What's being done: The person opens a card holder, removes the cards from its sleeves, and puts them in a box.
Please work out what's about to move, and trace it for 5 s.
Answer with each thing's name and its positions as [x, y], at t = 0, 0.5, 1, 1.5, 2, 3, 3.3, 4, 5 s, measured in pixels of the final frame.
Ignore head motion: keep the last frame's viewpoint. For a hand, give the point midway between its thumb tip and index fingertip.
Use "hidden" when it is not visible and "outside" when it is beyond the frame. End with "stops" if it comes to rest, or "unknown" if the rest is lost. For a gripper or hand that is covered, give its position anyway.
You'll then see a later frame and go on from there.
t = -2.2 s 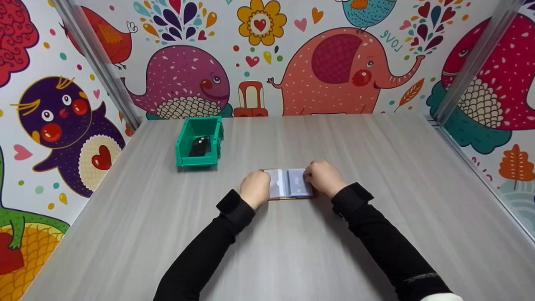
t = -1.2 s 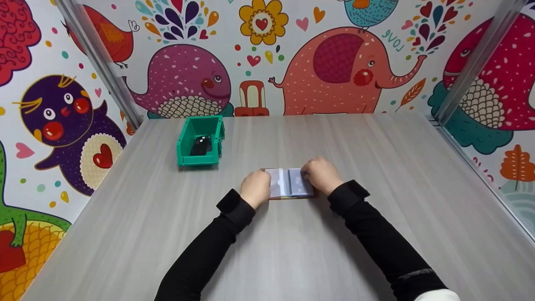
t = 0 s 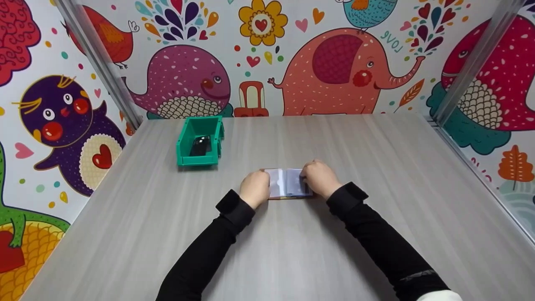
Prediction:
left hand: [265, 190] [265, 190] [265, 191] [265, 191] [265, 192] [280, 187] [287, 189] [291, 195] [289, 195]

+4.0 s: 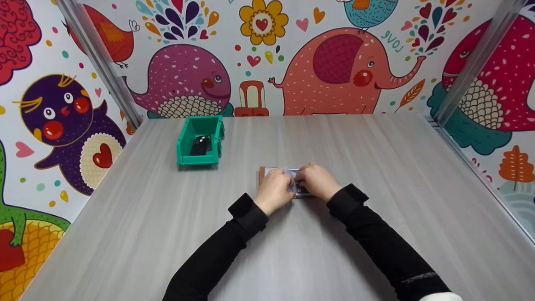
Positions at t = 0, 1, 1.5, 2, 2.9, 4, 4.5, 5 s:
left hand: [291, 194] [289, 194] [289, 194] [286, 190] [276, 184] [267, 192] [264, 194] [263, 195]

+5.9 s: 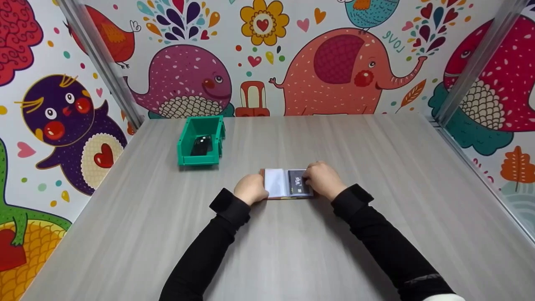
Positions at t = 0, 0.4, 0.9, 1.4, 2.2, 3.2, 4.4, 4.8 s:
left hand: [263, 194] [262, 194] [262, 195] [263, 195] [265, 190] [282, 185] stops

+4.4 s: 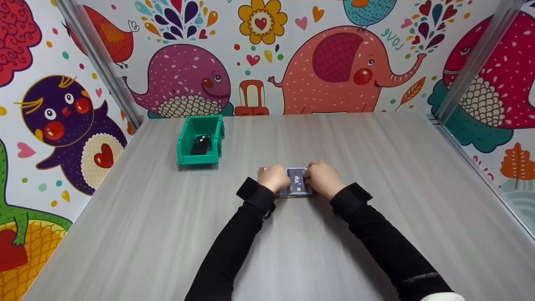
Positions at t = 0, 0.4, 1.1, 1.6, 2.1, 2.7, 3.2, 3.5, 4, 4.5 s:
black VIP card: [297, 181] [297, 181] [296, 181] [297, 181] [296, 180] [296, 181] [294, 180] [291, 180] [287, 180] [283, 180]

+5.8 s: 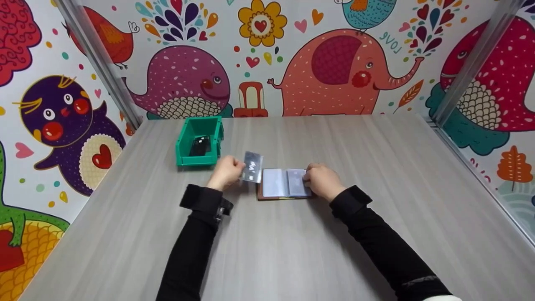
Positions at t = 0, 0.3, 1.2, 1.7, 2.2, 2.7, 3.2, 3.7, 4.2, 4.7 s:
black VIP card: [252, 167] [239, 159] [204, 138] [199, 137] [204, 142] stops
left hand: [242, 170] [229, 162] [194, 143] [190, 142] [192, 141] [192, 148] [195, 149] [210, 152] [229, 159] [252, 172]

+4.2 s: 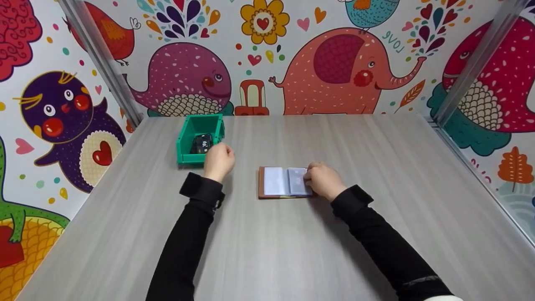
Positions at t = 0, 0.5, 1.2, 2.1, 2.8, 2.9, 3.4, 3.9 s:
left hand: [231, 157] [253, 170] [265, 182] [264, 189] stops

